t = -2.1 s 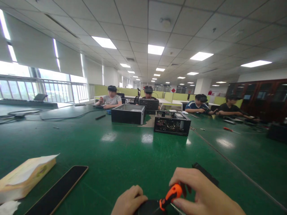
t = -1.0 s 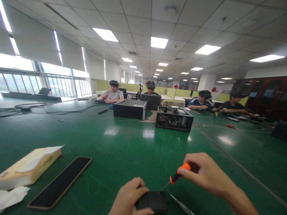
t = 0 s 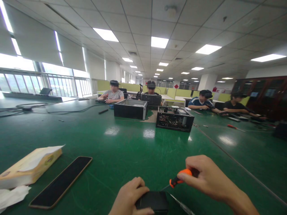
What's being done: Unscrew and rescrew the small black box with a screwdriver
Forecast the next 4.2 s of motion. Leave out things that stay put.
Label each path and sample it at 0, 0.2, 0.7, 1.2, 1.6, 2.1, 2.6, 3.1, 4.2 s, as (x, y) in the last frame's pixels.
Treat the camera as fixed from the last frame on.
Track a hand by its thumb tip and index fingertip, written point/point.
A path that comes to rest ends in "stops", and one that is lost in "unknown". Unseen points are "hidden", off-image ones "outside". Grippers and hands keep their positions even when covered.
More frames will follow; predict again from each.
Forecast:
orange and black screwdriver: (177, 180) (175, 176) (177, 168) (176, 173) stops
clear tester screwdriver: (184, 207) (184, 207) (184, 207) (184, 206) outside (178, 202) (177, 203) hidden (184, 201)
small black box: (153, 202) (154, 202) (152, 205) (154, 203) (152, 199) (147, 201) (148, 197) (153, 201) (213, 164)
left hand: outside/(150, 196) outside/(150, 195) outside/(150, 196) (155, 212)/(152, 195) (155, 210)/(152, 194) (156, 213)/(152, 196) (154, 210)/(151, 194) outside/(154, 193) (146, 192)/(148, 182)
right hand: (178, 174)/(192, 181) (180, 175)/(183, 177) (182, 169)/(183, 170) outside/(191, 208) outside (178, 204)/(180, 209) (177, 205)/(181, 210) (164, 211)/(164, 185) (217, 163)/(221, 163)

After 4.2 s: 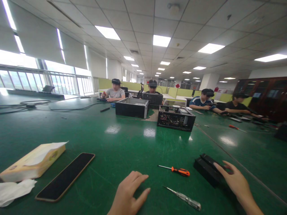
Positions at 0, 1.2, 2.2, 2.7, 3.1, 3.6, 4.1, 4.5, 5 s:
orange and black screwdriver: (177, 170) (177, 170) (193, 182) (193, 181) (182, 178) (189, 182) (180, 185) (180, 185) (177, 189)
small black box: (213, 163) (207, 162) stops
small black box: (207, 172) (161, 205) stops
left hand: (148, 188)/(150, 178) (159, 213)/(155, 198) outside/(156, 198) outside/(157, 198) stops
right hand: (217, 162)/(221, 163) (181, 174)/(181, 165) (197, 175)/(196, 177) (197, 177)/(198, 180) (186, 176)/(182, 172) (190, 167)/(197, 180) (181, 170)/(188, 183) (180, 171)/(187, 184) (186, 186)/(180, 183)

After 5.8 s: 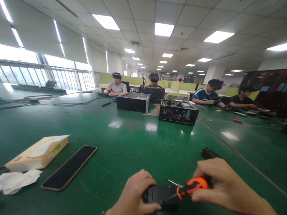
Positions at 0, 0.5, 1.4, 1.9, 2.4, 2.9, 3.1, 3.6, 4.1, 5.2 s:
orange and black screwdriver: (186, 190) (189, 187) (179, 180) (180, 187) (187, 191) (184, 177) stops
clear tester screwdriver: (176, 185) (176, 185) (176, 185) (176, 185) (176, 185) (176, 185) (176, 185) (194, 198) (193, 196) (188, 201)
left hand: (166, 210)/(158, 189) (165, 210)/(157, 188) (165, 210)/(158, 189) (166, 211)/(158, 189) (166, 211)/(157, 189) (164, 212)/(157, 187) (164, 211)/(157, 189) (161, 205)/(158, 189) stops
right hand: (189, 196)/(198, 187) (192, 177)/(196, 180) (186, 167)/(186, 167) (189, 179)/(186, 176) (193, 182)/(195, 182) (190, 181)/(190, 180) (191, 181)/(192, 181) (203, 203)/(201, 202) (200, 199)/(198, 201) (171, 213)/(166, 175)

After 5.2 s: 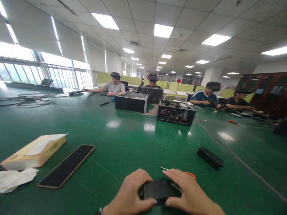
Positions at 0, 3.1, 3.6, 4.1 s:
small black box: (210, 158) (210, 156) (209, 151) (162, 192)
small black box: (159, 191) (193, 150) stops
right hand: (167, 209)/(162, 173) (207, 154)/(213, 155) (207, 151)/(213, 150) (155, 211)/(157, 187)

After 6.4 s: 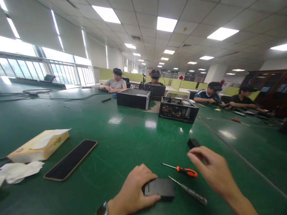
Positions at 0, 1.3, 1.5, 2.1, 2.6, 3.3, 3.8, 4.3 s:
orange and black screwdriver: (183, 170) (197, 176) (196, 174) (195, 177) (196, 177) (177, 159) (183, 169) (184, 177)
small black box: (159, 189) (159, 189) (159, 189) (160, 189) (161, 190) (160, 188) (161, 200) (161, 199)
left hand: (161, 200)/(160, 181) (158, 198)/(160, 181) (158, 198)/(160, 181) (159, 198)/(160, 181) (160, 198)/(160, 182) (161, 197)/(157, 182) (162, 211)/(158, 190) (162, 211)/(157, 190)
right hand: (188, 163)/(188, 159) (196, 173)/(199, 178) (197, 172)/(199, 177) (196, 174)/(198, 179) (197, 176)/(198, 179) (176, 150)/(175, 140) (186, 158)/(184, 147) (186, 168)/(189, 154)

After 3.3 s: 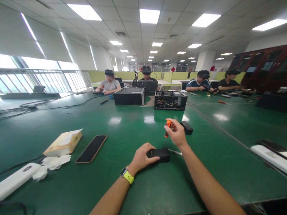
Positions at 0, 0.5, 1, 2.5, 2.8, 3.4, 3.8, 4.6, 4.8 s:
orange and black screwdriver: (167, 133) (171, 137) (170, 140) (167, 145) (167, 145) (166, 147) (166, 145) stops
left hand: (160, 159)/(156, 152) (161, 165)/(157, 156) stops
right hand: (165, 127)/(165, 121) (172, 130)/(171, 124) (171, 135)/(172, 126) (167, 138)/(169, 132) (168, 138)/(169, 132) (168, 139)/(168, 135) (168, 139)/(168, 133) (171, 139)/(169, 130) (168, 139)/(169, 131)

